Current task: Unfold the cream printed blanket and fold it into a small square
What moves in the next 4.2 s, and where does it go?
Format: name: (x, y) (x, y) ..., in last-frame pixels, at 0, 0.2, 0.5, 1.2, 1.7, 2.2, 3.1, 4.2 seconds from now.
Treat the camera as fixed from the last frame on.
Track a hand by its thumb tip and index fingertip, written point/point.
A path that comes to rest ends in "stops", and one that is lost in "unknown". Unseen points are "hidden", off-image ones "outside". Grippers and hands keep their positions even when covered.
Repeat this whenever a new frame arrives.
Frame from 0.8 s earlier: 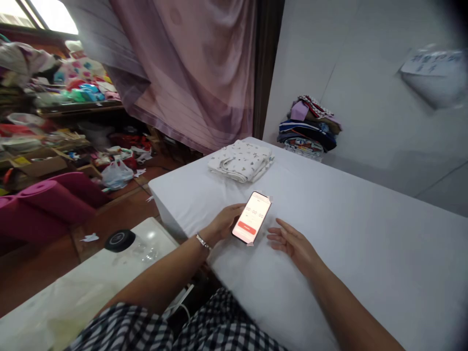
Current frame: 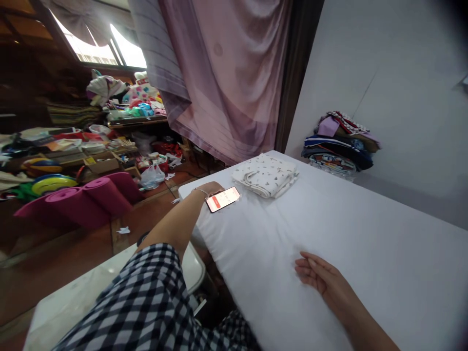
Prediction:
cream printed blanket: (266, 174) (266, 174) (266, 174) (266, 174) (268, 175) (267, 173) (350, 279) (374, 328)
left hand: (229, 190)/(226, 194) (230, 185)/(226, 192) (229, 182)/(227, 195) (237, 168)/(237, 172) (253, 169)/(248, 168) (276, 192)/(274, 180) outside (384, 313)/(371, 294)
right hand: (310, 259)/(300, 255) (310, 259)/(300, 255) (310, 260)/(300, 256) (309, 258)/(299, 256) (309, 259)/(298, 256) (310, 260)/(300, 258) (412, 308)/(399, 300) outside/(412, 326)

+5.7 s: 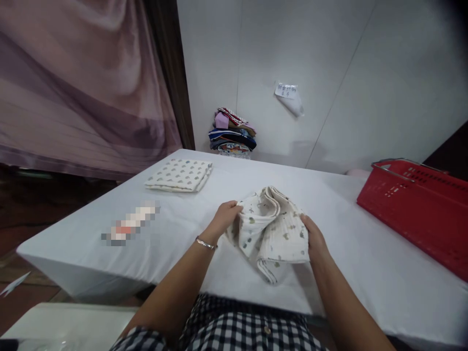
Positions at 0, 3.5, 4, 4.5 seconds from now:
cream printed blanket: (269, 232) (302, 186) (297, 193) (292, 218)

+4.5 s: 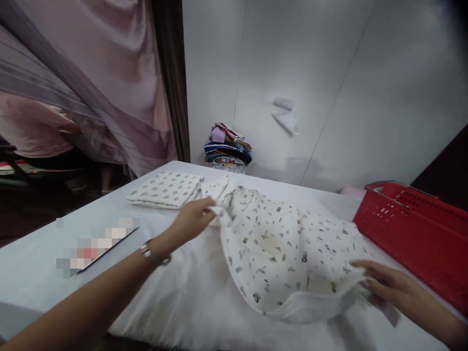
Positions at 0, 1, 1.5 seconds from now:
cream printed blanket: (285, 249) (283, 198) (289, 213)
right hand: (361, 280)/(346, 266) (381, 140)/(383, 139) (331, 222)/(328, 212)

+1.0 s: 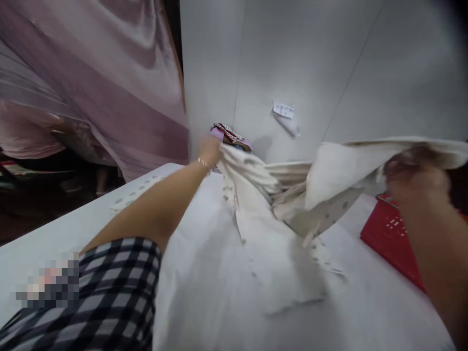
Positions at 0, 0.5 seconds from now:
cream printed blanket: (285, 210) (292, 235)
right hand: (406, 147)/(409, 147) (348, 255)/(342, 237)

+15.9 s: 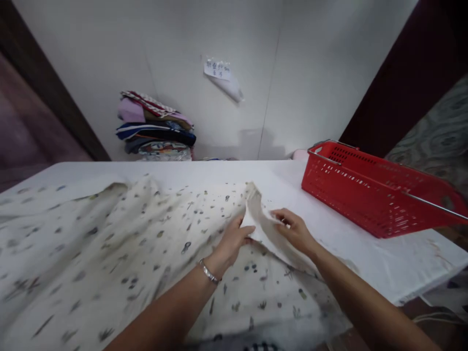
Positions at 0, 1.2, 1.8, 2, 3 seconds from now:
cream printed blanket: (168, 253) (165, 268) (165, 268) (165, 267) (193, 265)
left hand: (257, 228)/(257, 218) (235, 274)/(231, 272) (235, 276)/(233, 272) (237, 277)/(235, 273) (232, 200)/(237, 193)
right hand: (277, 223)/(271, 215) (240, 276)/(233, 262) (235, 284)/(234, 262) (238, 279)/(236, 262) (333, 202)/(325, 203)

